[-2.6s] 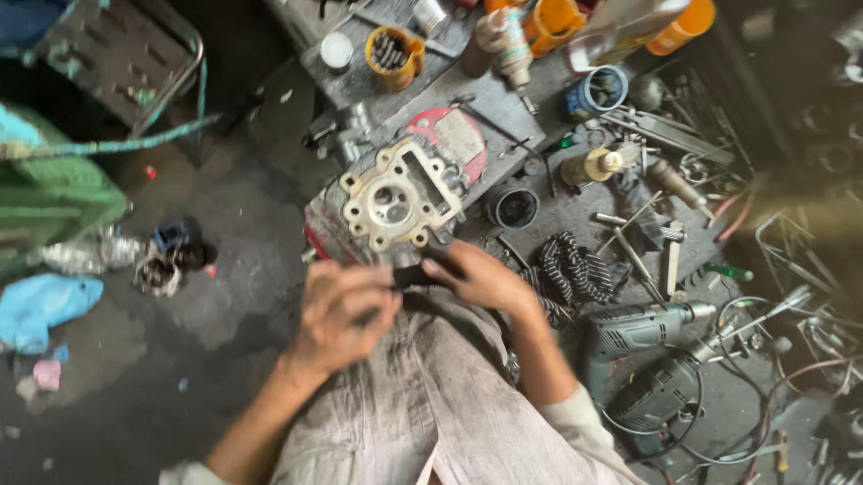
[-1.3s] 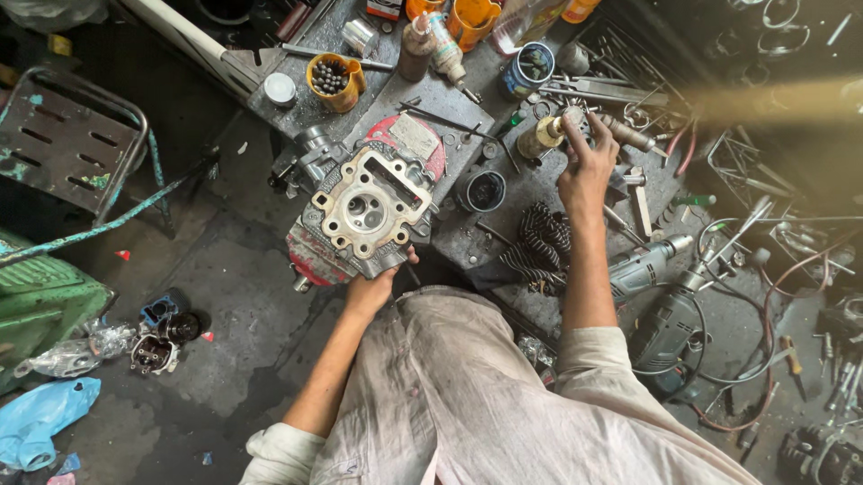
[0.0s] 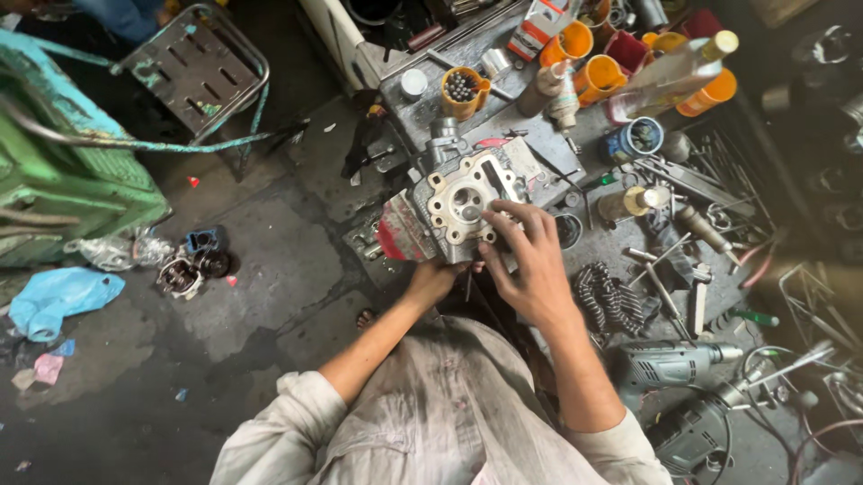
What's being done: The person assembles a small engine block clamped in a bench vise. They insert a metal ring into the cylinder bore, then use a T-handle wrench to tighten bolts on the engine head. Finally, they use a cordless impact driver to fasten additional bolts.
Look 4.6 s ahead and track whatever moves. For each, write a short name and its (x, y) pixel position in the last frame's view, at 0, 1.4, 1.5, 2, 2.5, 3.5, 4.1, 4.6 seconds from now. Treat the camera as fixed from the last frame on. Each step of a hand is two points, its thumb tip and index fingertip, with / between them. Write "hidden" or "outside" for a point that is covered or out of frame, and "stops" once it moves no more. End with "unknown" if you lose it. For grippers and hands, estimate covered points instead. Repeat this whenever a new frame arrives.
left hand: (468, 259)/(476, 246) (466, 248)/(468, 244) (475, 248)/(473, 251) (476, 225)/(487, 225) (484, 244)/(477, 228) (459, 240)/(462, 232) (446, 279)/(451, 273) (358, 261)/(351, 264)
right hand: (482, 248)/(484, 213) (499, 233)/(500, 199) (493, 234)/(496, 197) (482, 227)/(489, 190) (484, 229)/(498, 191) (486, 243)/(491, 207) (507, 227)/(511, 200) (449, 102)/(437, 85)

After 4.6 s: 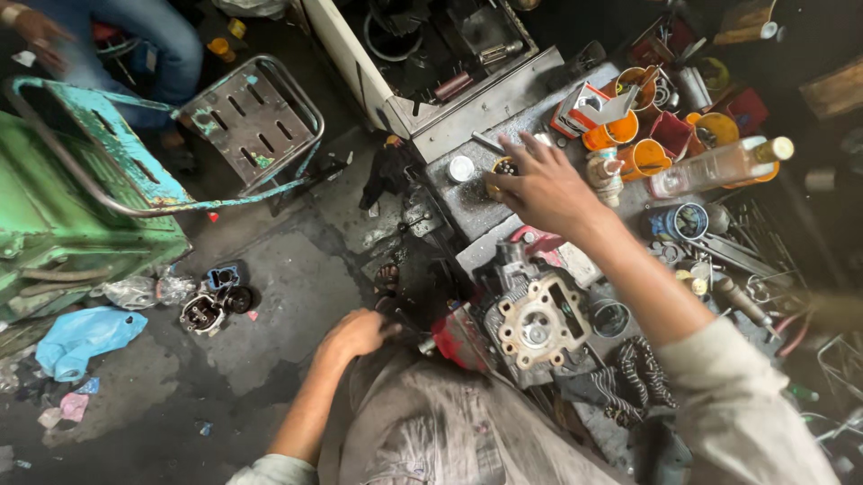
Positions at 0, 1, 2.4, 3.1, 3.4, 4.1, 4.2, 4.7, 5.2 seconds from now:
small round black tin: (610, 319) (610, 319) (610, 319) (610, 319) (610, 319) (610, 319) (636, 321) (666, 203) (653, 197)
left hand: (398, 329)/(390, 328) (421, 356)/(407, 355) (506, 335)/(509, 315) (504, 342)/(504, 330) (496, 316)/(512, 310) (522, 340)/(524, 344) (521, 348)/(524, 330) (525, 334)/(524, 317) (508, 319)/(527, 318)
right hand: (501, 196)/(488, 176) (560, 320)/(551, 298) (551, 362)/(553, 338) (544, 372)/(552, 348) (603, 349)/(614, 344) (577, 308)/(662, 307) (598, 301)/(676, 304) (629, 195)/(715, 165) (637, 245)/(668, 234)

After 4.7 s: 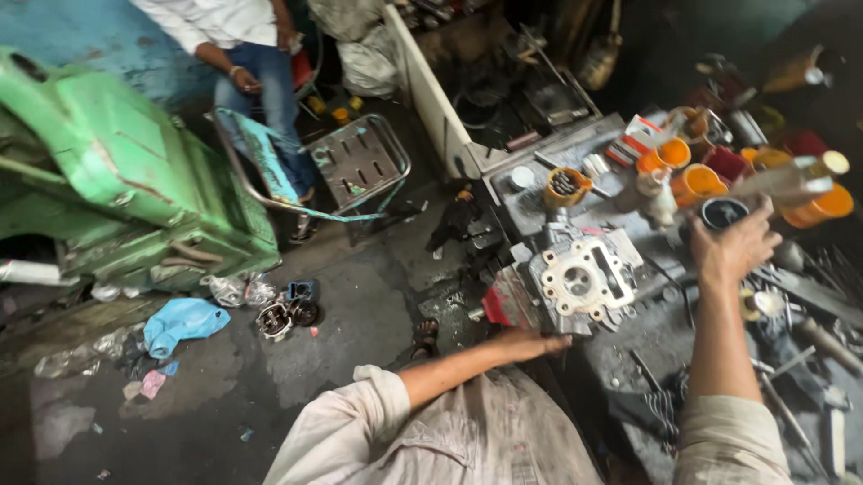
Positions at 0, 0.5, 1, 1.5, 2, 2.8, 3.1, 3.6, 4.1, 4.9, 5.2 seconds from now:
left hand: (576, 342)/(577, 333) (560, 332)/(580, 335) (579, 332)/(592, 331) (577, 333)/(590, 333) (566, 327)/(580, 329) unknown
right hand: (685, 212)/(770, 182) (693, 256)/(725, 244) (559, 326)/(564, 317) (584, 317)/(596, 308) (594, 296)/(653, 296) (575, 316)/(592, 303) (563, 324)/(571, 311) (589, 313)/(601, 303) (582, 305)/(602, 293) (572, 306)/(624, 300) (580, 326)/(590, 314)

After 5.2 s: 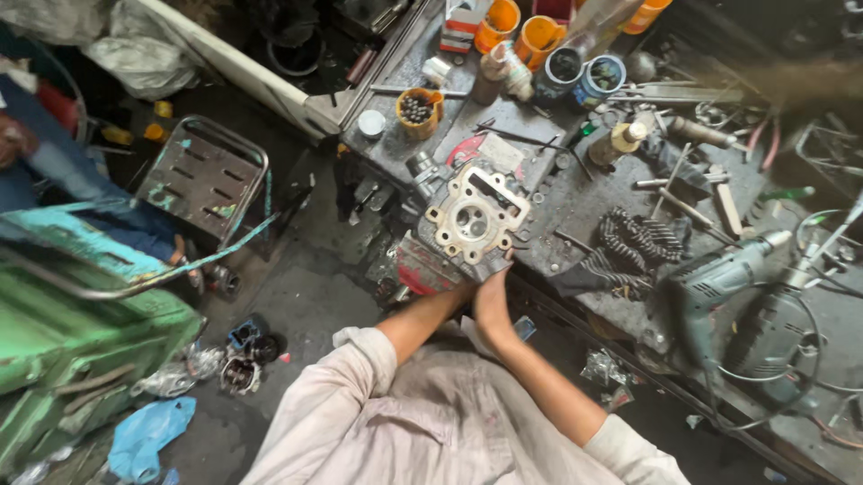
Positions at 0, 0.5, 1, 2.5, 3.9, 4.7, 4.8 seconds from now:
right hand: (497, 238)/(501, 218) (486, 234)/(504, 210) (495, 224)/(552, 193) (495, 241)/(523, 212) (487, 234)/(519, 208) (487, 278)/(486, 276) (485, 281)/(482, 275)

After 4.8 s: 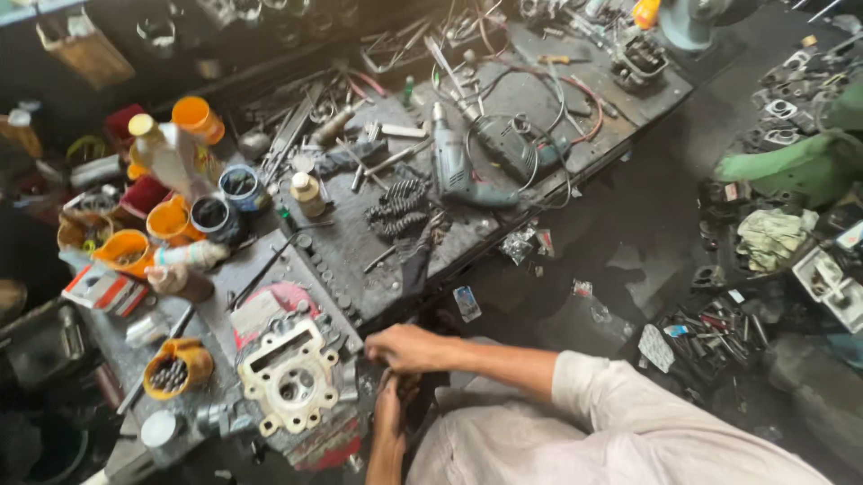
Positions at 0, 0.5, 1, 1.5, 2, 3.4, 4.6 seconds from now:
grey electric drill: (452, 164) (452, 164) (452, 164) (465, 140) (451, 268) (421, 332) (428, 341)
left hand: (395, 363)/(405, 354) (354, 364)/(358, 353) (418, 346)/(421, 336) (452, 295)/(456, 281) (423, 238)/(405, 246) (394, 314)/(389, 318) (398, 318)/(382, 327)
right hand: (382, 357)/(375, 357) (397, 275)/(390, 260) (456, 231)/(460, 166) (484, 176)/(473, 142) (506, 289)/(455, 238) (440, 317)/(434, 311) (446, 330)/(435, 327)

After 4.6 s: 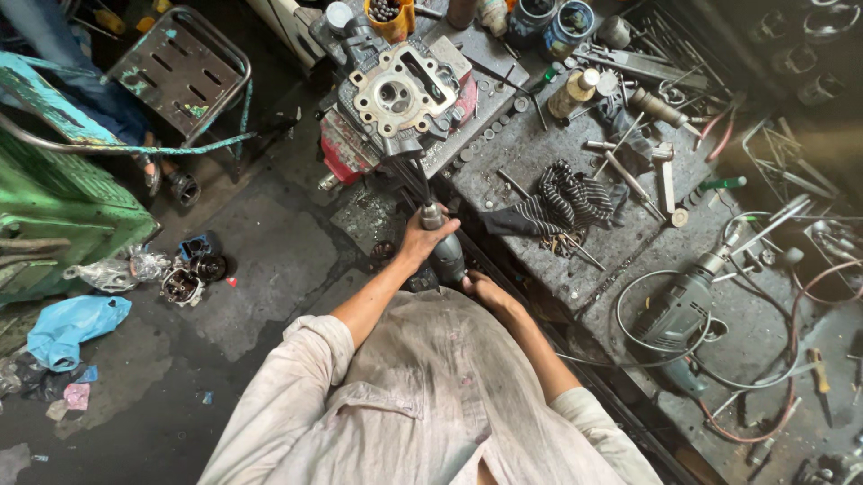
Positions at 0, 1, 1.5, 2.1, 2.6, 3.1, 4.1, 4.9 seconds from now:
grey electric drill: (444, 251) (446, 249) (445, 247) (448, 252) (446, 248) (447, 244) (454, 257) (459, 265)
left hand: (463, 217)/(452, 205) (456, 197)/(450, 204) (455, 177)/(451, 197) (464, 231)/(457, 211) (451, 200)/(442, 186) (411, 150)/(433, 155) (432, 176)/(435, 173) (437, 192)/(456, 196)
right hand: (454, 274)/(454, 267) (453, 272)/(459, 262) (452, 270)/(461, 260) (457, 275)/(450, 279) (449, 281)/(457, 282) (454, 285)/(455, 281) (459, 294)/(453, 285) (463, 300)/(459, 283)

